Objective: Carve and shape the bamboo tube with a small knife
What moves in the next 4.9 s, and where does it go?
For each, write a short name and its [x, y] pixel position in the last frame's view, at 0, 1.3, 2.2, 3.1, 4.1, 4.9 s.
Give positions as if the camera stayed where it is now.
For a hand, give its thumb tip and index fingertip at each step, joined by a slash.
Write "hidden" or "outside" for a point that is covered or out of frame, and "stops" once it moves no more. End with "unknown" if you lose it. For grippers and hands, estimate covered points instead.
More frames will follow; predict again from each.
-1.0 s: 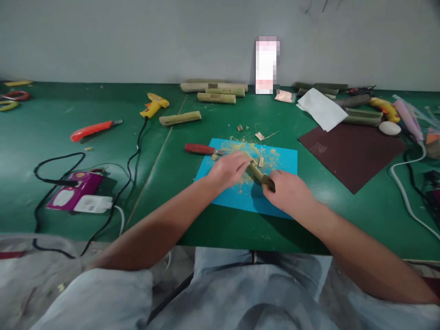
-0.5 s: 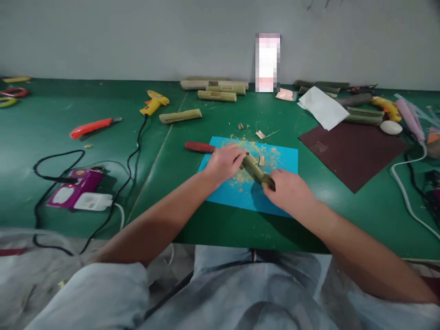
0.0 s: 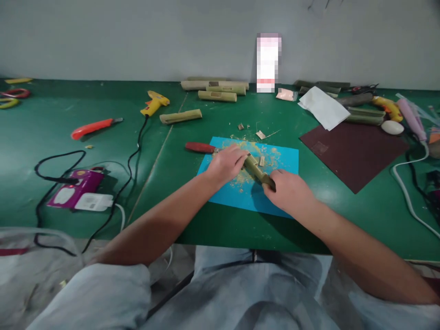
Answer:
small dark carving knife: [244, 156] [248, 167] [241, 156] [246, 163] [247, 166] [240, 159]
right hand: [267, 183]/[271, 185] [267, 183]/[271, 185] [269, 179]/[274, 176] [268, 183]/[271, 181] stops

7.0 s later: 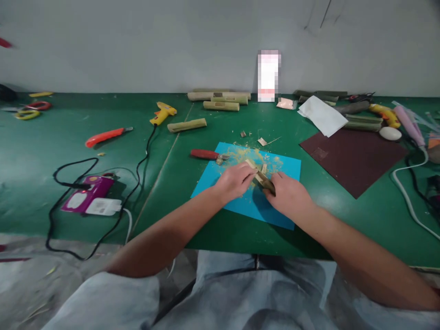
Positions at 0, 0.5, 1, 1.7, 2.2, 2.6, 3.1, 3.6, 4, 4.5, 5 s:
small dark carving knife: [250, 176] [250, 176] [250, 174] [249, 171] [250, 177] [245, 163] [245, 167] [248, 168] [244, 160] stops

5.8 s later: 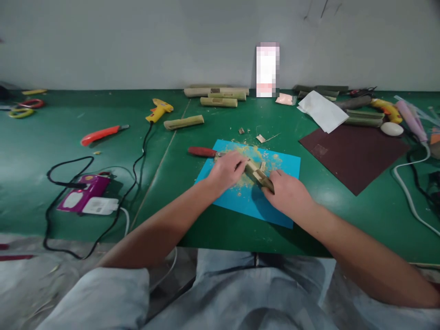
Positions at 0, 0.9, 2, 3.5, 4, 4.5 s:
green bamboo tube with carved notch: [258, 176] [259, 176] [260, 176] [263, 175] [264, 167] [267, 168]
small dark carving knife: [243, 162] [242, 165] [243, 167] [228, 155] [221, 151] [225, 151]
left hand: [249, 165]/[249, 169] [249, 165]/[249, 171] [249, 166]/[249, 171] [235, 155]/[237, 155] [229, 151]/[231, 149] [230, 151]/[231, 152]
right hand: [267, 187]/[270, 184] [267, 187]/[270, 185] [267, 187]/[270, 185] [268, 186]/[277, 165] [268, 183]/[277, 160] [278, 175]/[276, 172]

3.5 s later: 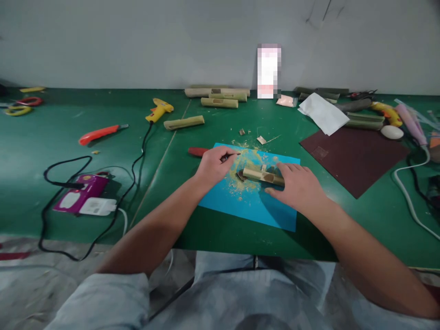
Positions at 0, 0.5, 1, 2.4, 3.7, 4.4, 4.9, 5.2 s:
small dark carving knife: [229, 156] [222, 151] [226, 151] [237, 162] [242, 165] [234, 156] [237, 161] [237, 162]
left hand: [236, 156]/[237, 155] [230, 151]/[232, 150] [230, 152]/[232, 153] [242, 161]/[245, 160] [246, 165]/[249, 164] [239, 157]/[242, 155] [243, 163]/[245, 161] [243, 164]/[247, 161]
right hand: [268, 187]/[278, 166] [269, 184]/[278, 162] [278, 177]/[277, 174] [264, 189]/[268, 187] [266, 187]/[269, 188] [271, 183]/[274, 183] [277, 180]/[273, 170] [272, 178]/[267, 170]

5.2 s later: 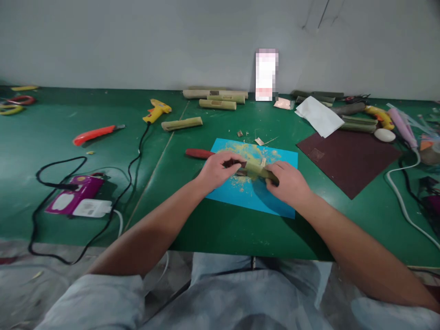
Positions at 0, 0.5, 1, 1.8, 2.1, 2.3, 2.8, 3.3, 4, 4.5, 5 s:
left hand: [240, 165]/[244, 162] [243, 169]/[244, 164] [244, 170]/[239, 169] [244, 172]/[240, 169] [246, 170]/[238, 169] [246, 169]/[239, 169] [248, 167]/[242, 168] [249, 168]/[241, 168] [249, 168]/[241, 168] [243, 158]/[238, 158] [245, 161]/[244, 160]

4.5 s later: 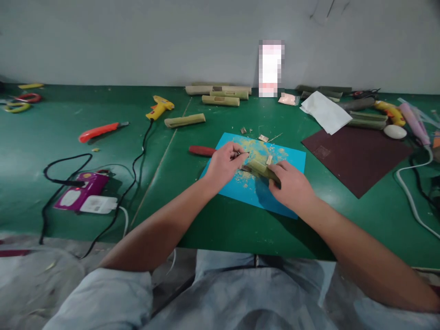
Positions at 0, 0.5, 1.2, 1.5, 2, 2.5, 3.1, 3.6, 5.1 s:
small dark carving knife: [240, 153] [244, 158] [244, 157] [245, 159] [251, 166] [246, 156] [249, 162] [245, 154] [243, 156]
left hand: [247, 155]/[242, 156] [249, 158]/[248, 157] [250, 161]/[251, 155] [250, 162]/[251, 155] [255, 162]/[255, 164] [251, 157]/[253, 157] [253, 163]/[257, 162] [247, 156]/[252, 146] [247, 157]/[250, 154]
right hand: [272, 179]/[267, 169] [271, 178]/[268, 169] [271, 182]/[268, 172] [270, 182]/[267, 171] [269, 184]/[265, 173] [269, 184]/[266, 174] [269, 184]/[265, 174] [269, 184]/[265, 174] [273, 184]/[274, 182]

